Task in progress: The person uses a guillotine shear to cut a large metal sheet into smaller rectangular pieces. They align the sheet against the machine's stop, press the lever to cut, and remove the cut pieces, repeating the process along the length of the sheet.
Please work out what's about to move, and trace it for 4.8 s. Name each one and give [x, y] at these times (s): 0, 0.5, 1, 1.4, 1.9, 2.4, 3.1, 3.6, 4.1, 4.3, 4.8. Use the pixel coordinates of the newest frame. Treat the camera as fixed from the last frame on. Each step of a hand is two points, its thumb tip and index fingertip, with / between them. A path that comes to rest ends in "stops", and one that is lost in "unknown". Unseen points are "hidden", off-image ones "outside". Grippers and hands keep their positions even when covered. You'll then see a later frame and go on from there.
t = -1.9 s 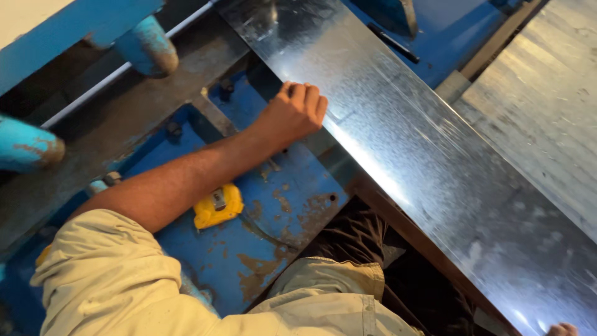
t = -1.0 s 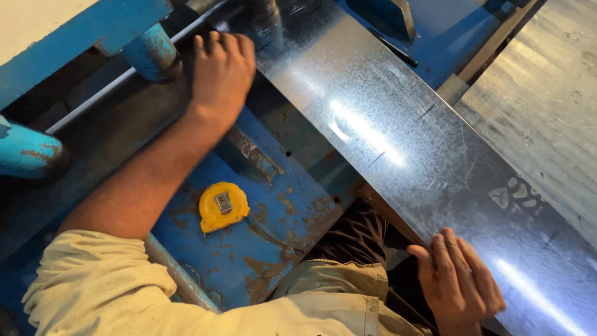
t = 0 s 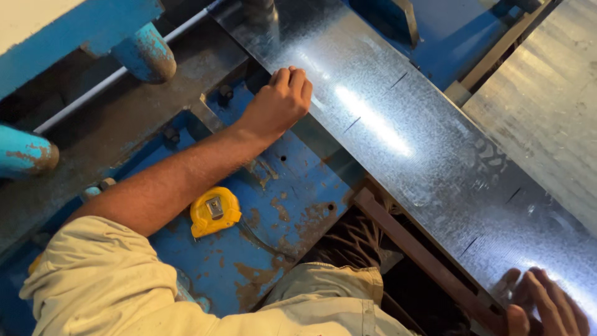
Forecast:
long galvanized metal sheet strip: [420, 154] [401, 138] [377, 105] [371, 100] [370, 104] [370, 102] [370, 102] [371, 110] [362, 98] stops
left hand: [290, 86]/[294, 80] [290, 81]/[294, 78] [276, 70]/[279, 46] [284, 76]/[282, 52] [281, 86]/[287, 60] [278, 92]/[286, 63] [277, 82]/[284, 62] stops
right hand: [513, 305]/[537, 291] [473, 132]/[488, 90] [428, 96]/[422, 79] [430, 97]/[428, 87] [407, 81]/[399, 65] [406, 81]/[399, 66] [405, 78]/[399, 63] [403, 79]/[398, 64] [399, 78]/[396, 65] [396, 79]/[393, 66] [415, 90]/[417, 94]

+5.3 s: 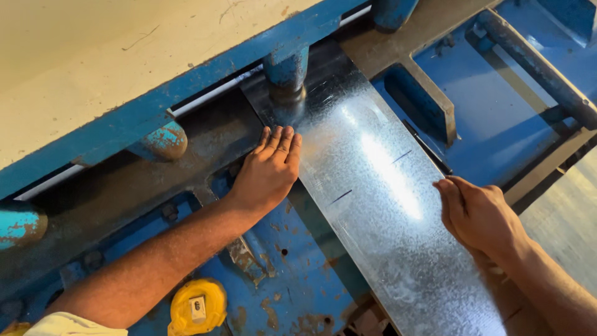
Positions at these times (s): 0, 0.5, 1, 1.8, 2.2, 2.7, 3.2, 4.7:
long galvanized metal sheet strip: [382, 196] [382, 193] [388, 199] [377, 175] [371, 175] [363, 172] [359, 169] [370, 182]
left hand: [288, 157]/[295, 135] [289, 156]/[295, 134] [288, 155]/[295, 132] [294, 157]/[300, 133] [293, 159]/[299, 134] [295, 157]/[297, 135] [301, 161]/[297, 138] [284, 155]/[289, 133]
right hand: [442, 183]/[439, 186] [442, 180]/[439, 186] [441, 178]/[437, 184] [450, 189]/[454, 168] [382, 221]/[401, 167] [362, 225]/[375, 166] [369, 217]/[390, 162] [408, 197]/[433, 147]

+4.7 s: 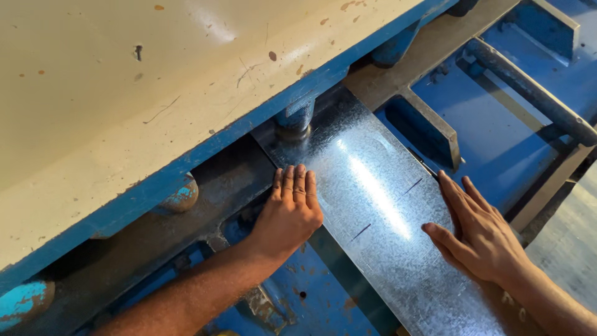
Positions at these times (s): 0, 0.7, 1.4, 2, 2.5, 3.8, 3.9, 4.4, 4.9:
long galvanized metal sheet strip: [392, 215] [394, 217] [397, 220] [406, 232] [416, 260] [417, 249] [412, 247] [403, 232] [400, 229]
left hand: [304, 192]/[308, 170] [306, 191]/[312, 168] [306, 192]/[312, 167] [304, 192]/[308, 168] [302, 201]/[325, 174] [320, 222]/[321, 222] [305, 214]/[308, 210] [288, 182]/[284, 182] [277, 173]/[280, 164]
right hand: [431, 227]/[448, 175] [430, 220]/[445, 172] [428, 222]/[443, 173] [429, 222]/[445, 170] [420, 214]/[419, 185] [481, 234]/[477, 220] [466, 221]/[463, 206] [459, 216]/[453, 194] [458, 214]/[452, 199]

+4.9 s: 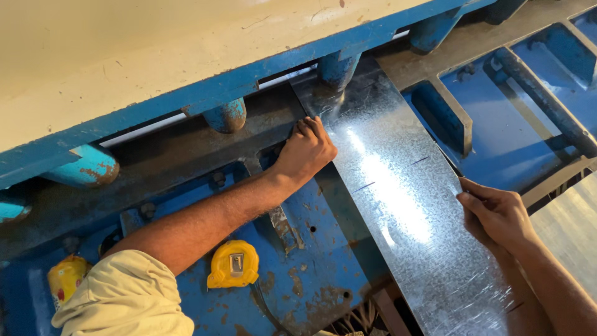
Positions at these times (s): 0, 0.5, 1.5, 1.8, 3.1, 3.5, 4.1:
long galvanized metal sheet strip: [409, 196] [412, 201] [421, 221] [421, 224] [459, 266] [452, 267] [452, 269]
right hand: [464, 195]/[460, 183] [462, 195]/[455, 182] [475, 330]/[476, 301] outside/[472, 335] outside outside outside

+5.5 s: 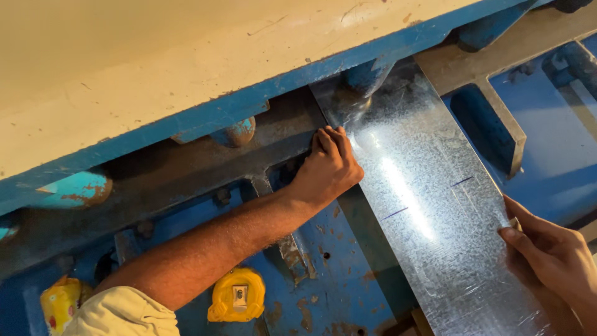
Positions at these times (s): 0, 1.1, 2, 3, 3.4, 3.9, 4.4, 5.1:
long galvanized metal sheet strip: [434, 201] [433, 207] [432, 211] [436, 211] [440, 223] [446, 246] [447, 251] [454, 269]
left hand: [334, 134]/[336, 127] [330, 136]/[339, 124] [331, 137]/[337, 127] [355, 159]/[348, 155] [353, 167]/[347, 163] [351, 169]/[345, 166] [351, 169]/[344, 168] [373, 207]/[386, 204]
right hand: [509, 230]/[510, 202] [503, 231]/[506, 204] [496, 228]/[497, 204] [501, 228]/[507, 195] [497, 226]/[500, 198] [499, 229]/[499, 201] [496, 223]/[507, 195] [475, 157]/[518, 114]

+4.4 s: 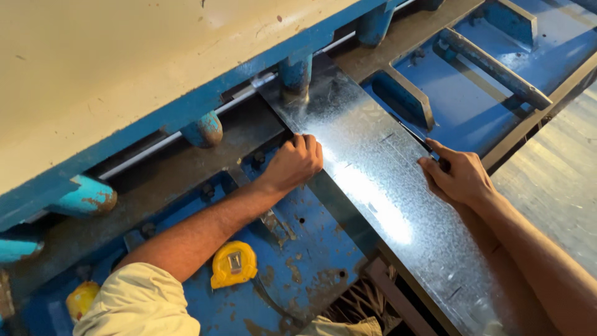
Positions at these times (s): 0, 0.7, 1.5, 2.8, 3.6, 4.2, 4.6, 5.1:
long galvanized metal sheet strip: [396, 191] [399, 197] [397, 187] [399, 187] [399, 189] [402, 189] [399, 183] [397, 176]
left hand: [306, 148]/[300, 148] [329, 170]/[337, 163] [292, 135]/[291, 125] [287, 134]/[287, 119] stops
right hand: [425, 160]/[429, 139] [393, 114]/[414, 77] [426, 150]/[422, 147] [425, 148]/[416, 143] [427, 146]/[416, 143] [429, 144]/[419, 139] stops

